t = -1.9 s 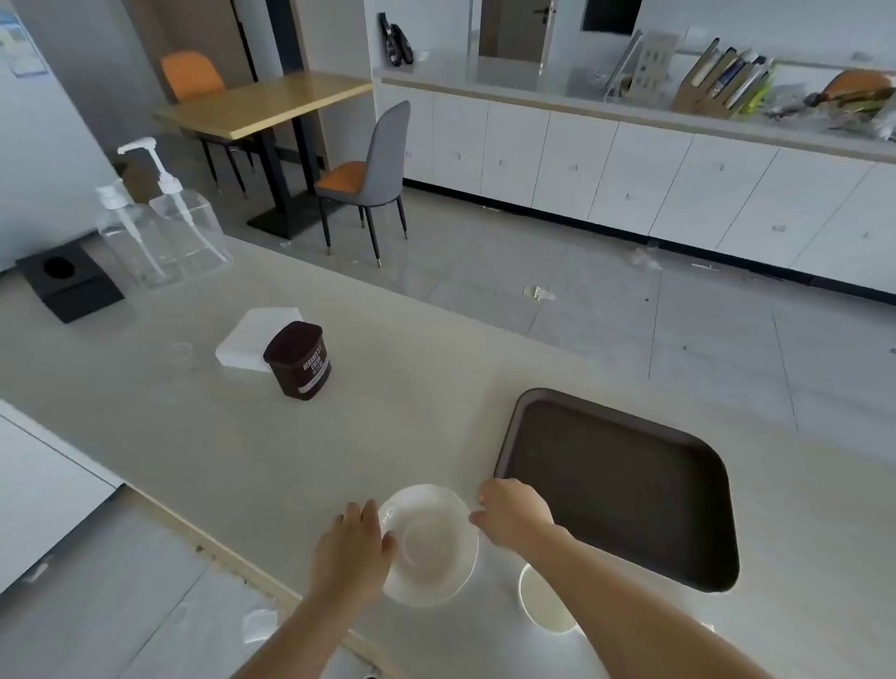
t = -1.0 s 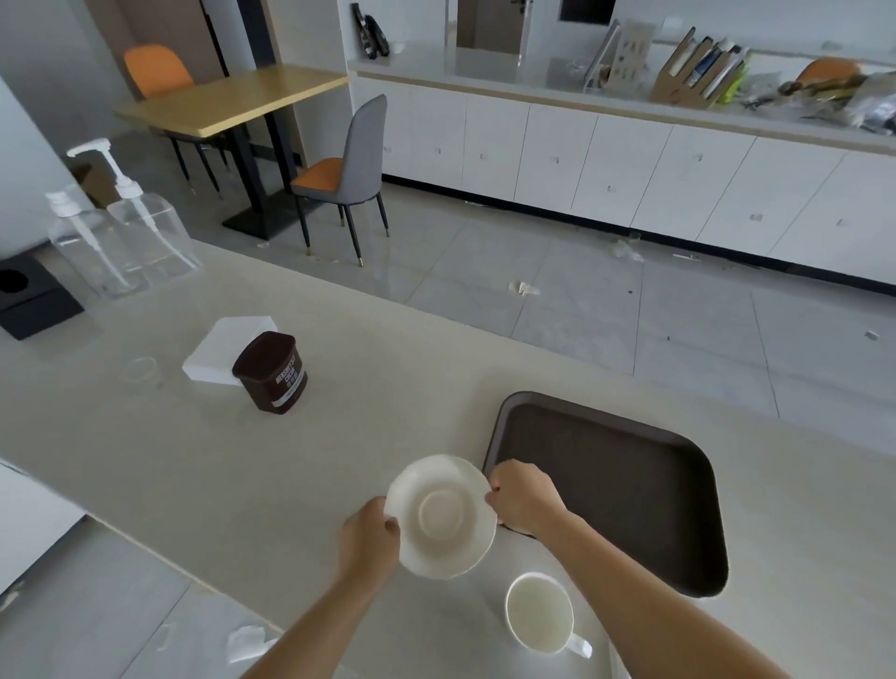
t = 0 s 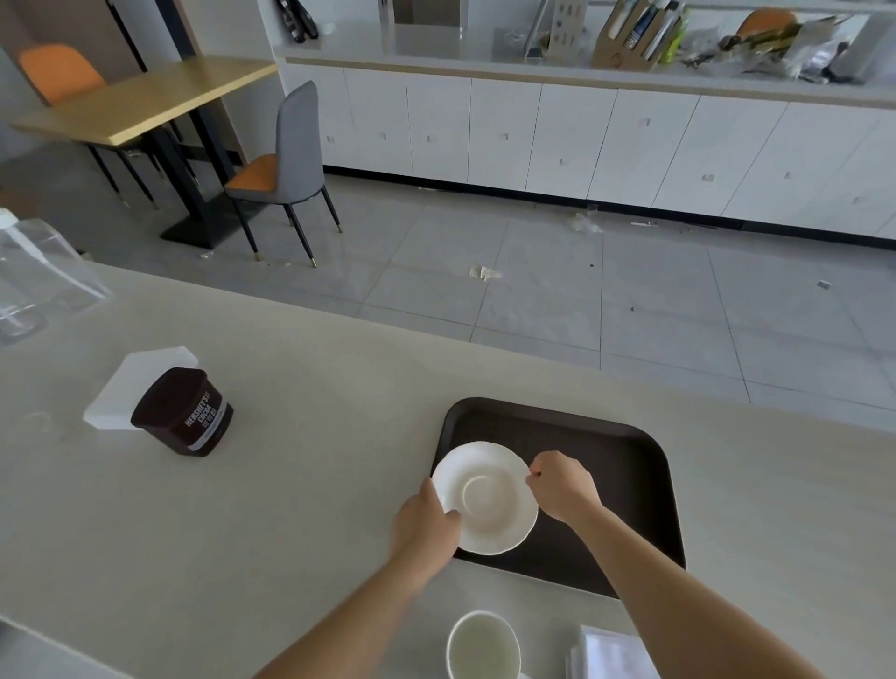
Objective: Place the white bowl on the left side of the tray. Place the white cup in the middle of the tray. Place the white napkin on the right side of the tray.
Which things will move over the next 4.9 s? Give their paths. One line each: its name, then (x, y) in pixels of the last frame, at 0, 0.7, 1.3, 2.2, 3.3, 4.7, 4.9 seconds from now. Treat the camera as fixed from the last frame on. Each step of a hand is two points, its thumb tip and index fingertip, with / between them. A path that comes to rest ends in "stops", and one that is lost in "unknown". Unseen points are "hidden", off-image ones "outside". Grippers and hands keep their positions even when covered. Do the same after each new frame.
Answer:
white cup with handle: (483, 648) (483, 648) (483, 648) (493, 650) (566, 518) stops
folded white napkin: (610, 657) (610, 657) (610, 657) (610, 657) (610, 657) outside outside
left hand: (446, 510)/(438, 491) (433, 528)/(439, 509) (377, 574)/(364, 530) stops
right hand: (538, 475)/(534, 487) (537, 481)/(534, 476) outside (535, 658)/(530, 656) (609, 530)/(614, 509) outside outside

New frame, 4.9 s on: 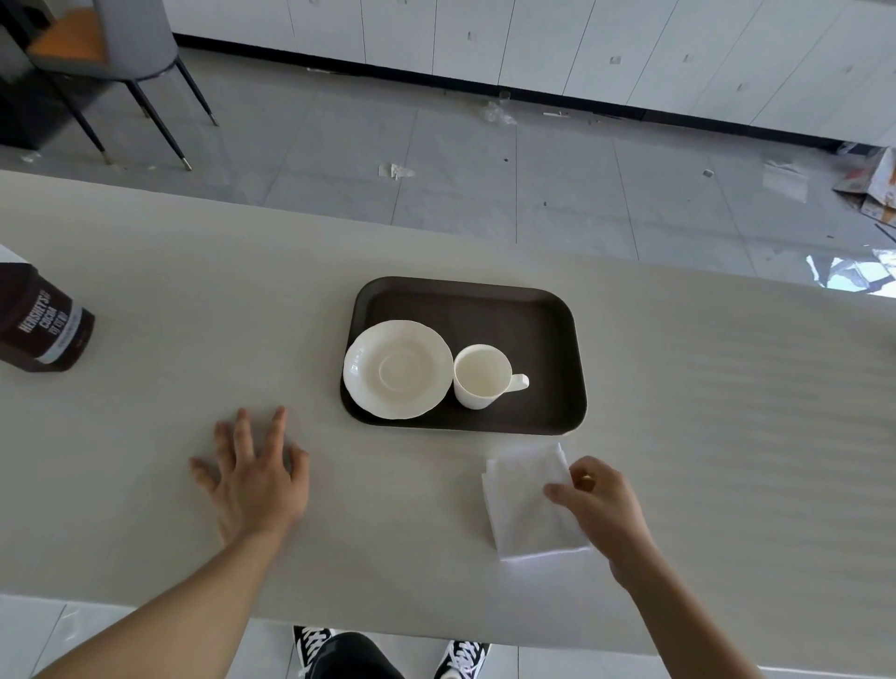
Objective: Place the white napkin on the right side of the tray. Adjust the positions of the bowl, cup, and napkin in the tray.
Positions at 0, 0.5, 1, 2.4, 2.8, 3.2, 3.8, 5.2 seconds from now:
white shallow bowl: (398, 370) (398, 370) (398, 370) (398, 369) (398, 369) (399, 350) (404, 322) (397, 312)
folded white napkin: (533, 503) (582, 410) (564, 379) (544, 394) stops
right hand: (548, 489)/(567, 496) (602, 389)/(608, 389) (579, 355)/(582, 347) (430, 336)/(437, 337) (436, 334)/(432, 335) (442, 322)/(438, 323) (451, 314)/(450, 312) (446, 321)/(445, 316)

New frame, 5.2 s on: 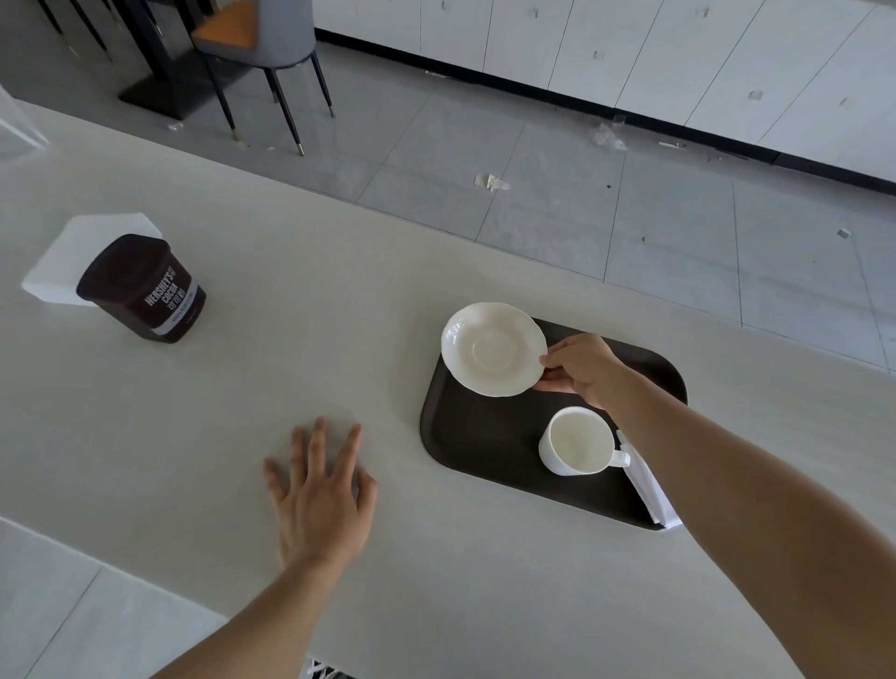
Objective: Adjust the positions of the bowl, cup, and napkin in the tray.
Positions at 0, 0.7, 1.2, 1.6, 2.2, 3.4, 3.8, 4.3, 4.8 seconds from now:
white cup with handle: (577, 441) (577, 441) (577, 441) (579, 415) (584, 384) (583, 367) stops
right hand: (541, 367)/(542, 361) (667, 436)/(625, 414) (615, 461)/(616, 463) (610, 442)/(611, 451) (607, 409)/(611, 429) (584, 393)/(582, 414) (577, 388)/(574, 413) stops

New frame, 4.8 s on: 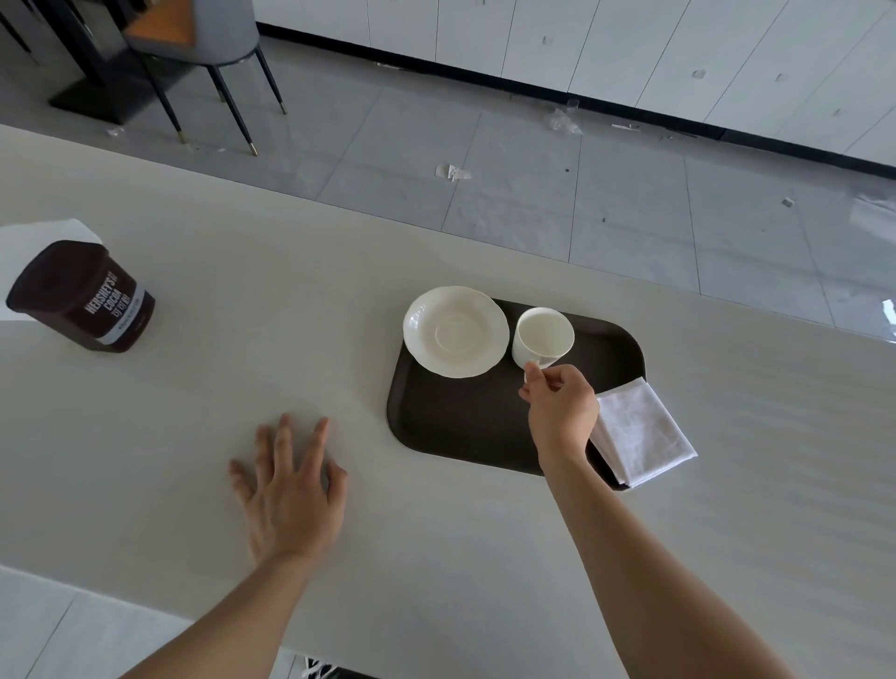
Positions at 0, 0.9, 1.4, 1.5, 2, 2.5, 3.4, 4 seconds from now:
folded white napkin: (641, 433) (639, 435) (637, 438) (637, 425) (617, 403) (618, 399) (618, 373) (615, 361)
right hand: (532, 361)/(534, 382) (666, 418)/(667, 407) (661, 431)/(661, 426) (662, 427)/(662, 420) (635, 420)/(640, 408) (592, 432)/(602, 397) (591, 406)/(582, 374) (589, 396)/(578, 366)

